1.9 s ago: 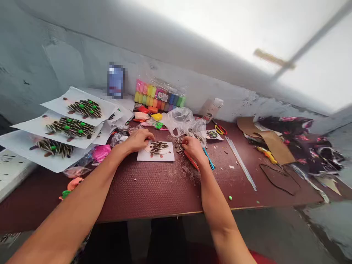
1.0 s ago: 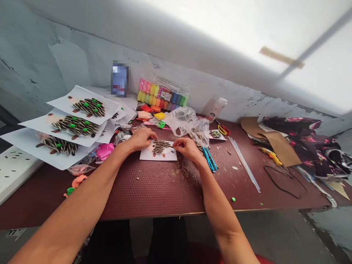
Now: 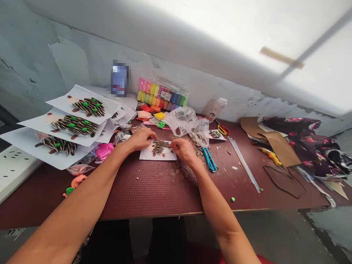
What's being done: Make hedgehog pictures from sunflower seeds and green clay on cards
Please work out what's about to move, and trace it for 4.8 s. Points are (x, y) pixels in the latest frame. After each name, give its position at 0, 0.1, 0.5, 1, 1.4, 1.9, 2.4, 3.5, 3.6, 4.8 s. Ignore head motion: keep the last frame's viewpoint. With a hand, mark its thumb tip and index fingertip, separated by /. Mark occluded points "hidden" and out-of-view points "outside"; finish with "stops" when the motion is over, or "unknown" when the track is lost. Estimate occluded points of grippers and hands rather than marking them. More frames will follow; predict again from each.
sunflower seed: hidden hidden hidden hidden hidden (179, 140) (170, 145) (166, 146) (166, 146) hidden
right hand: (173, 147)/(168, 148) (173, 147)/(168, 148) (178, 142)/(173, 142) (183, 140)/(180, 138) (185, 141)/(182, 140) (182, 140)/(179, 141) (172, 146)/(170, 147) (169, 146)/(166, 147) (169, 146)/(166, 147) (185, 141)/(182, 140)

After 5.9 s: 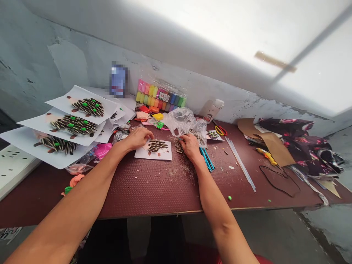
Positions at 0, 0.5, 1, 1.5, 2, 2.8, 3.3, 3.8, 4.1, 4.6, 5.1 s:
sunflower seed: hidden (181, 138) (168, 145) (167, 145) (167, 147) (166, 148) hidden hidden hidden hidden hidden
right hand: (181, 141)/(179, 139) (180, 137)/(180, 139) (171, 146)/(168, 147) (171, 145)/(166, 146) (170, 147)/(166, 148) (170, 148)/(165, 149) (173, 147)/(170, 149) (177, 147)/(175, 148) (185, 145)/(182, 146) (181, 146)/(179, 146) (181, 144)/(178, 144)

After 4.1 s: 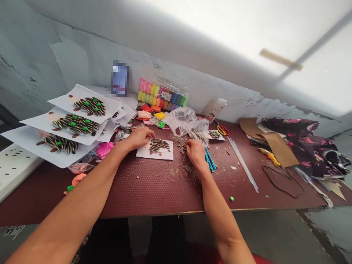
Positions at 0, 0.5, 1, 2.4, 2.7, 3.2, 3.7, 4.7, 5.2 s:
sunflower seed: hidden hidden hidden (174, 147) (174, 142) (173, 147) (170, 147) (165, 147) (164, 148)
right hand: (187, 145)/(183, 145) (183, 145)/(181, 146) (182, 143)/(179, 143) (177, 148)/(172, 148) (177, 145)/(171, 142) (175, 144)/(174, 145) (172, 146)/(171, 147) (168, 148)/(164, 149) (166, 148)/(162, 150)

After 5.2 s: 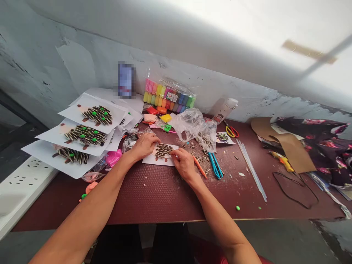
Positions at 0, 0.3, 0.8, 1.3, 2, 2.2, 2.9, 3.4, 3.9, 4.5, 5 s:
sunflower seed: hidden hidden hidden hidden (185, 145) (184, 146) (174, 153) (172, 154) (172, 154) hidden hidden
right hand: (172, 154)/(168, 155) (172, 154)/(168, 155) (171, 155)/(168, 158) (183, 148)/(180, 150) (186, 145)/(184, 147) (185, 145)/(183, 146) (176, 154)/(173, 156) (175, 154)/(172, 157) (174, 154)/(172, 158) (196, 148)/(193, 148) (192, 149)/(190, 150)

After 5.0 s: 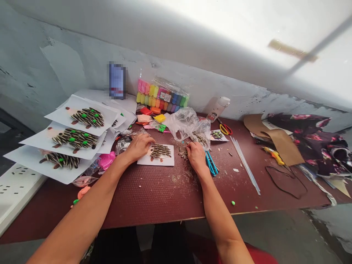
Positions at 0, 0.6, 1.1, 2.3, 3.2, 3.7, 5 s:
sunflower seed: hidden (178, 149) (168, 152) (164, 154) hidden hidden hidden
right hand: (188, 147)/(186, 149) (182, 149)/(176, 148) (169, 153)/(165, 152) (166, 154)/(162, 156) (183, 147)/(180, 149) (190, 150)/(187, 151) (185, 151)/(183, 151)

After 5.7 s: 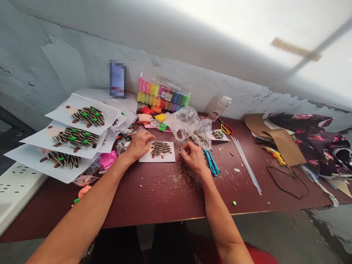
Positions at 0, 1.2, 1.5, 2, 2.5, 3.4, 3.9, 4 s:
sunflower seed: hidden hidden hidden hidden hidden (178, 149) (172, 150) (170, 152)
right hand: (185, 151)/(183, 151) (186, 154)/(184, 155) (192, 150)/(188, 150) (189, 152)/(186, 153) (196, 151)/(193, 151) (180, 151)/(175, 149) (174, 152)/(169, 150) (171, 153)/(168, 154)

